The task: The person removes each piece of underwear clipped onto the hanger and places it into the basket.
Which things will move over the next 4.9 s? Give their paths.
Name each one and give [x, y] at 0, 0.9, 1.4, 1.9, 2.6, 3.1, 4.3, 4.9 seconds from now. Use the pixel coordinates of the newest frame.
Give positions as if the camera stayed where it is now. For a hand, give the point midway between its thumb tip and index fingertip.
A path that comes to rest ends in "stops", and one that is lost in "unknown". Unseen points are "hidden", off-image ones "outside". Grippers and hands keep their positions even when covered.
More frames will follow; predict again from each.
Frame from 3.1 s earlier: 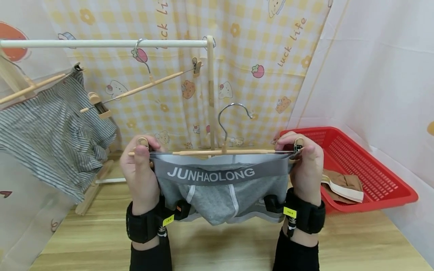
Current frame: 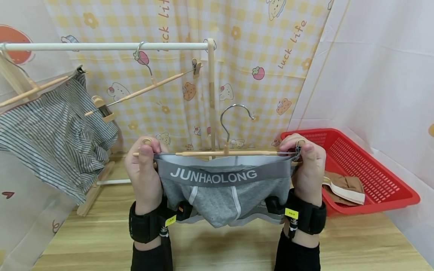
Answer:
gray JUNHAOLONG briefs: [223, 192] [223, 192] [223, 192] [223, 192] [223, 192] [223, 192] [223, 191] [195, 204]

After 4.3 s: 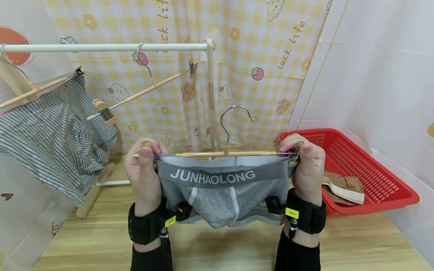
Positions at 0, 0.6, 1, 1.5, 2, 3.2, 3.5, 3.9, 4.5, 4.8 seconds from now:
gray JUNHAOLONG briefs: [222, 192] [195, 205] [186, 199] stops
wooden clip hanger: [226, 153] [227, 154] [227, 153] [231, 151] [234, 151] stops
left hand: [150, 152] [151, 151] [151, 151] [155, 150] [164, 148] [164, 147] [165, 146] [164, 147] [162, 150] [162, 151]
right hand: [291, 145] [291, 147] [290, 147] [294, 144] [298, 143] stops

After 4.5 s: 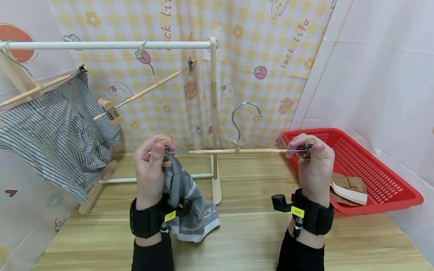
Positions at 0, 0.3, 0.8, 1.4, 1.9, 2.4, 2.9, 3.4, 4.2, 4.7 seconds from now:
gray JUNHAOLONG briefs: [190, 197] [190, 198] [192, 202] [191, 204] [191, 205] stops

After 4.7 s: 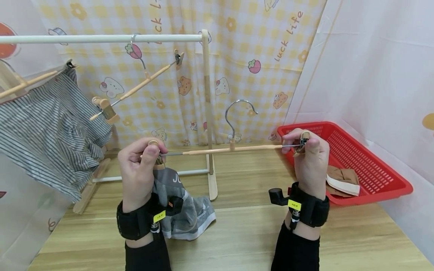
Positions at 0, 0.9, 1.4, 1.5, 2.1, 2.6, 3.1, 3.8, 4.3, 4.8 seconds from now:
gray JUNHAOLONG briefs: [186, 205] [185, 205] [185, 205] [185, 206] [189, 222] stops
left hand: [158, 150] [162, 148] [162, 149] [162, 149] [161, 149] [161, 148] [161, 146] [162, 148] [168, 147] [163, 143]

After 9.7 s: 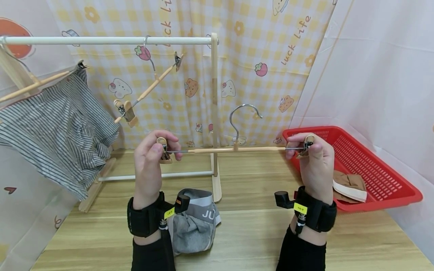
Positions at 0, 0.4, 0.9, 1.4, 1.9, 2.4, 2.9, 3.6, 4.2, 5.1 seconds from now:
wooden clip hanger: [236, 150] [236, 150] [235, 149] [232, 149] [228, 149] [217, 146] [213, 145] [210, 144] stops
left hand: [167, 143] [168, 144] [168, 143] [164, 144] [155, 146] [141, 146] [138, 146] [134, 147] stops
right hand: [299, 142] [300, 141] [298, 141] [295, 140] [292, 139] [298, 136] [290, 138] [284, 139] [277, 139] [194, 184]

